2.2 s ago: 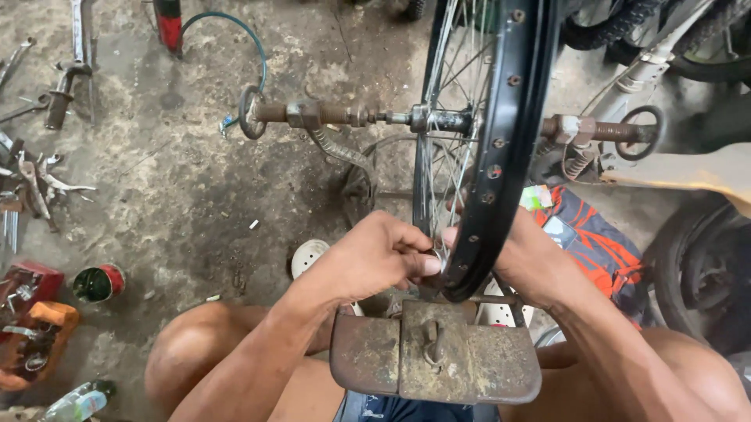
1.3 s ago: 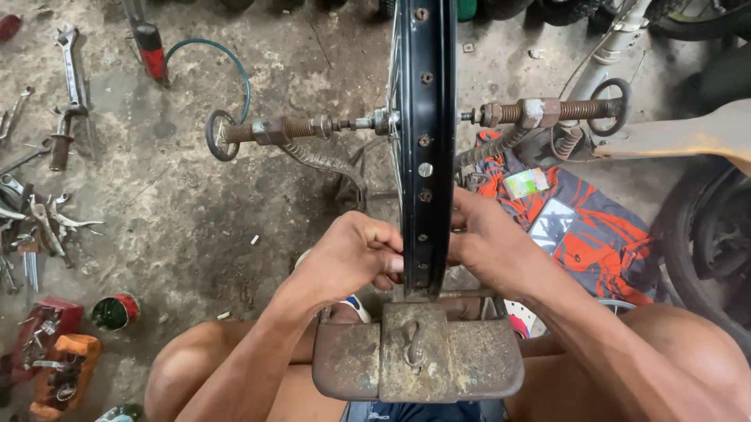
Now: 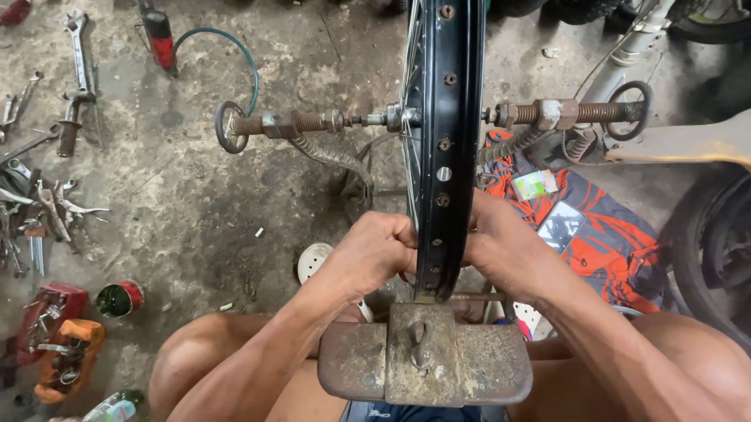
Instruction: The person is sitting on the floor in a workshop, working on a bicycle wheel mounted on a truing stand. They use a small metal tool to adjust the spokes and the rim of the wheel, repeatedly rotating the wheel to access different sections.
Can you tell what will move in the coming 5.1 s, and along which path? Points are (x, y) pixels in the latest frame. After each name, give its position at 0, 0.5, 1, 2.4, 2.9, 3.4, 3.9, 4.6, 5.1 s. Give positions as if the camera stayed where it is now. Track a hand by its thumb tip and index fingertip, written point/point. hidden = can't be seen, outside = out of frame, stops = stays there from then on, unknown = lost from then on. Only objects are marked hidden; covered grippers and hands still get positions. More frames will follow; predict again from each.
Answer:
left hand: (421, 265)/(411, 262) (420, 261)/(405, 266) (423, 267)/(406, 265) (416, 266)/(425, 262) (417, 260)/(419, 263) (418, 258)/(420, 260) (428, 267)/(429, 264) (420, 259)/(393, 265) (426, 256)/(413, 261)
right hand: (436, 247)/(427, 226) (437, 250)/(431, 232) (435, 249)/(433, 238) (430, 242)/(438, 247) (434, 247)/(430, 235) (434, 246)/(426, 219) (439, 243)/(425, 208) (435, 246)/(435, 241) (441, 254)/(433, 233)

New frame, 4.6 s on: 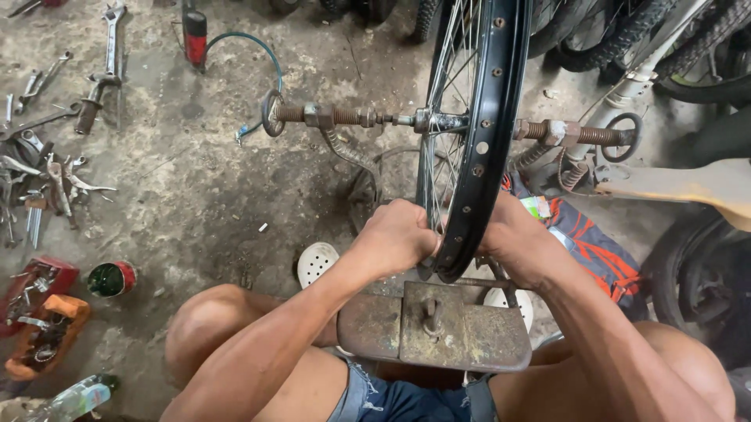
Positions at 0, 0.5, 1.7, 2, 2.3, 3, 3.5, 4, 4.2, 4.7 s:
round metal spoke wrench: hidden (434, 245) (399, 182) (404, 186) (406, 188) (404, 190) (404, 192) (419, 234) (419, 237) (425, 248)
left hand: (436, 243)/(410, 248) (441, 243)/(429, 245) (395, 185)/(395, 178) (399, 187)/(397, 181) (401, 190)/(399, 182) (400, 192)/(398, 186) (399, 194)/(398, 188) (418, 232)/(414, 228) (417, 235)/(413, 231) (426, 248)/(424, 244)
right hand: (452, 231)/(452, 228) (457, 239)/(450, 220) (462, 238)/(452, 212) (477, 206)/(473, 191) (523, 205)/(499, 191) (489, 276)/(481, 268) (486, 250)/(506, 248) (473, 197)/(469, 191) (471, 189)/(451, 186) (463, 205)/(447, 186)

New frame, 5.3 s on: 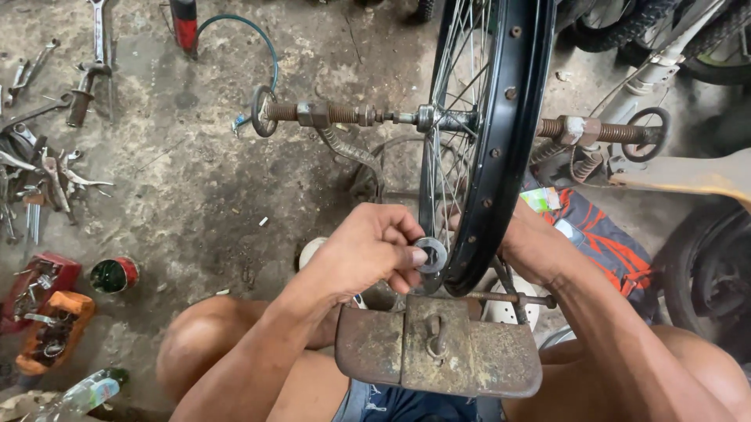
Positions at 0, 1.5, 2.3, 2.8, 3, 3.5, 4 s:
black spoked bicycle wheel: (488, 131) (473, 129) (478, 132) stops
round metal spoke wrench: (429, 254) hidden hidden hidden hidden hidden (427, 271)
left hand: (421, 254)/(421, 249) (436, 256)/(443, 260) (434, 257)/(430, 253) (434, 256)/(428, 254) (435, 257)/(431, 254) (434, 255)/(430, 256) (433, 250)/(420, 257)
right hand: (464, 217)/(459, 215) (465, 220)/(450, 186) (464, 223)/(451, 200) (459, 237)/(450, 206) (460, 241)/(447, 209) (461, 237)/(448, 201) (463, 238)/(449, 201)

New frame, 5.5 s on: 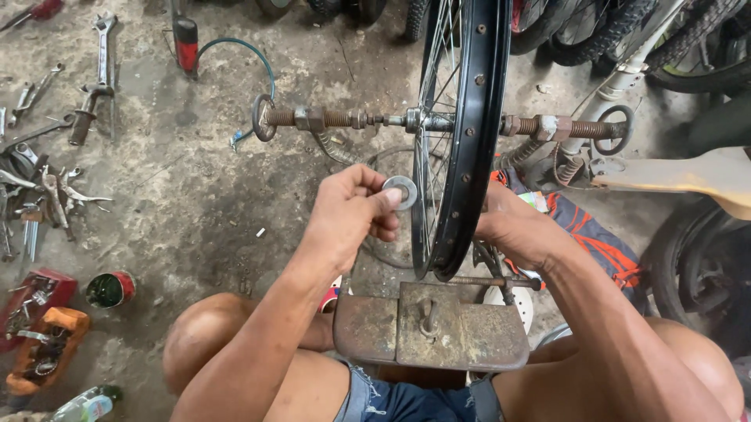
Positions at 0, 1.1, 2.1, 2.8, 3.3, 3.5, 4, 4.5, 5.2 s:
round metal spoke wrench: (399, 192) (398, 185) (420, 244) (423, 253) hidden hidden hidden (417, 262) (416, 267)
left hand: (396, 190)/(391, 192) (393, 184)/(390, 185) (417, 242)/(407, 242) (424, 249)/(421, 246) (432, 246)/(421, 252) (434, 247)/(416, 252) (437, 250)/(416, 251) (432, 249)/(413, 250) (441, 239)/(409, 250)
right hand: (448, 228)/(435, 205) (459, 206)/(450, 169) (459, 202)/(441, 177) (458, 204)/(441, 177) (455, 202)/(439, 176) (452, 201)/(439, 179) stops

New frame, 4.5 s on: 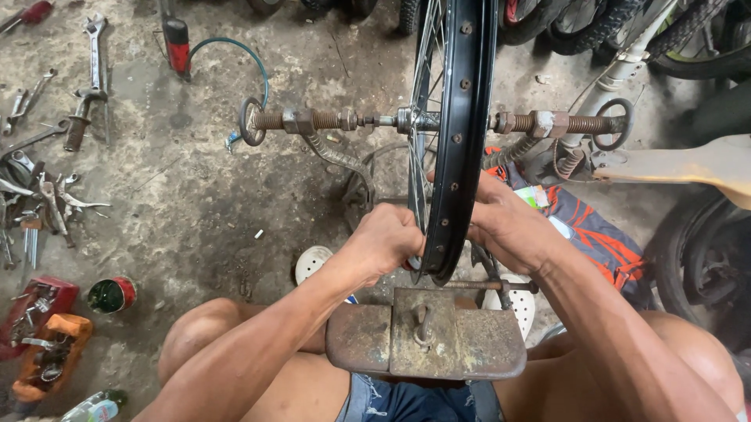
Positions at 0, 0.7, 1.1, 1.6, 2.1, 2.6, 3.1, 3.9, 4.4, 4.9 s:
black spoked bicycle wheel: (455, 129) (456, 130) (458, 129) (458, 126) (457, 128) (456, 130) (450, 129) (427, 125) (439, 127) (456, 127)
round metal spoke wrench: (414, 261) (413, 266) (419, 258) (406, 209) (408, 222) (415, 236) (417, 246) hidden hidden (418, 254)
left hand: (428, 248)/(409, 249) (438, 238)/(406, 249) (425, 249)/(415, 250) (401, 208)/(398, 207) (405, 222)/(401, 219) (411, 234)/(409, 231) (414, 247)/(426, 244) (432, 245)/(438, 246) (412, 255)/(421, 250) (415, 256)/(422, 245)
right hand: (447, 204)/(430, 180) (446, 203)/(429, 179) (449, 201)/(433, 177) (449, 202)/(432, 174) (447, 210)/(432, 180) (447, 215)/(430, 182) (439, 221)/(429, 198) (439, 250)/(430, 248) (445, 255)/(426, 248) (458, 261)/(439, 256)

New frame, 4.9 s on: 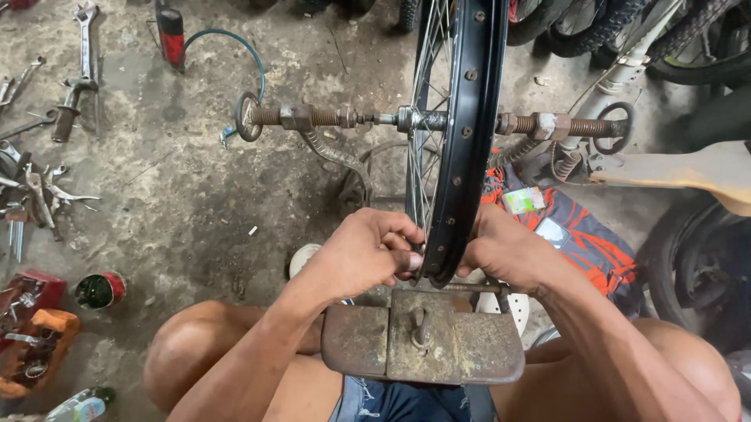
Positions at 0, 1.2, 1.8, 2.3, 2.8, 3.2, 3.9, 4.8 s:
round metal spoke wrench: (418, 258) hidden hidden hidden hidden hidden (399, 213) (413, 255)
left hand: (415, 260)/(422, 249) (417, 257)/(421, 249) (410, 251)/(417, 243) (417, 251)/(425, 247) (417, 254)/(422, 245) (426, 245)/(431, 239) (392, 214)/(392, 210) (411, 255)/(409, 252)
right hand: (458, 265)/(439, 260) (448, 262)/(436, 263) (450, 269)/(438, 269) (447, 267)/(435, 264) (444, 265)/(432, 251) (443, 241)/(437, 244) (439, 226)/(432, 219) (445, 244)/(432, 227)

